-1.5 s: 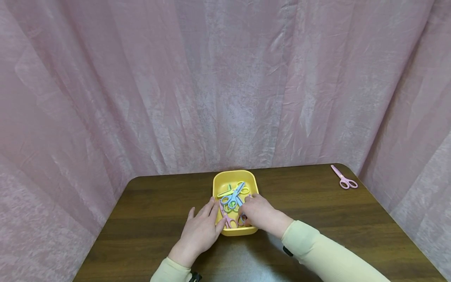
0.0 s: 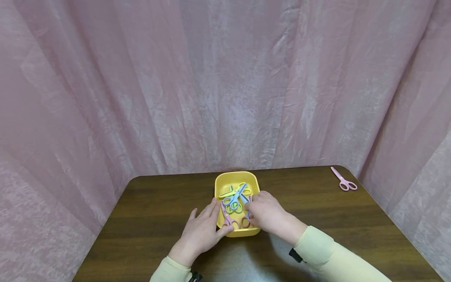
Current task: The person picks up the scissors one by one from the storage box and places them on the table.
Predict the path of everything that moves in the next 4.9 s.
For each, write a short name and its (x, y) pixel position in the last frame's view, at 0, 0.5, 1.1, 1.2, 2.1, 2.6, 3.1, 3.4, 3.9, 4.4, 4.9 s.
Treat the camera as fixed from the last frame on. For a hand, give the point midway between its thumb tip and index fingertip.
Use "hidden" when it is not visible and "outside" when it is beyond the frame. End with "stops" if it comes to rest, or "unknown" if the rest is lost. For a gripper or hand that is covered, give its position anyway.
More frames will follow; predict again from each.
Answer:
light blue scissors: (246, 201) (250, 200) (258, 197) (259, 196) (282, 198) (286, 204) (287, 207) stops
right hand: (251, 218) (251, 213) (256, 209) (257, 209) (277, 209) (282, 214) (283, 217) (284, 219) (284, 222) stops

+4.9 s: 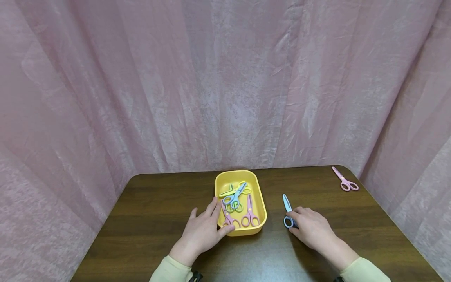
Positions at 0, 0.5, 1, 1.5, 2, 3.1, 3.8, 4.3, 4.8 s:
light blue scissors: (289, 210) (289, 210) (289, 211) (290, 210) (293, 206) (299, 200) (301, 197) (302, 195) (303, 193)
right hand: (285, 222) (281, 227) (283, 229) (283, 228) (286, 224) (291, 216) (293, 213) (293, 210) (295, 208)

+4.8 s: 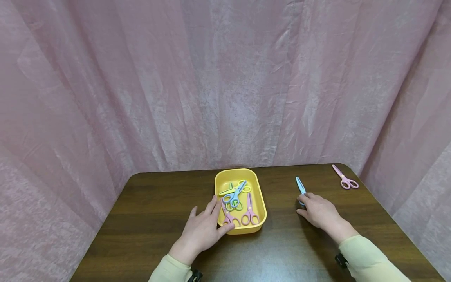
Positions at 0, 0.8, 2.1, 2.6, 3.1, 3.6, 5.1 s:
light blue scissors: (303, 191) (311, 186) (324, 179) (327, 178) stops
right hand: (295, 206) (302, 199) (313, 193) (317, 190) (319, 189) stops

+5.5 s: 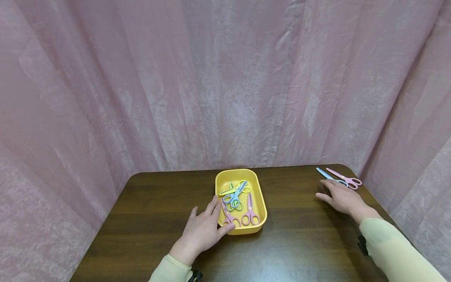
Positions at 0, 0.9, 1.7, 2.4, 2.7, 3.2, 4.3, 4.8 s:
right hand: (316, 187) (333, 188) (331, 189) stops

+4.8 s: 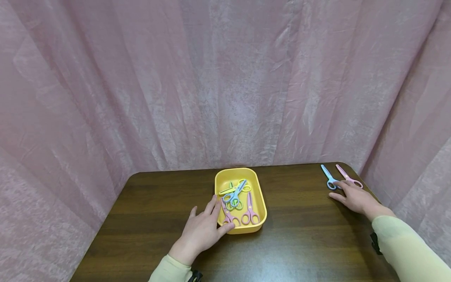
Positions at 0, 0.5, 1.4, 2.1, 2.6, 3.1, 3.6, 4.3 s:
right hand: (328, 188) (329, 187) (297, 184) (270, 193) (253, 203) (249, 207) (249, 217) (250, 216)

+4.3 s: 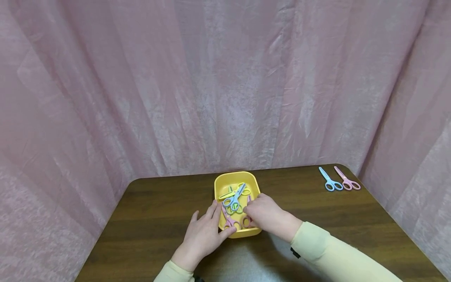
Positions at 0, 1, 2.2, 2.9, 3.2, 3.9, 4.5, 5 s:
pink scissors: (249, 215) (249, 214) (249, 213) (249, 210) (248, 209) (247, 206) (248, 204) (249, 201)
right hand: (249, 219) (250, 216) (248, 216) (248, 217) (247, 216) (245, 215) (245, 210) (246, 210)

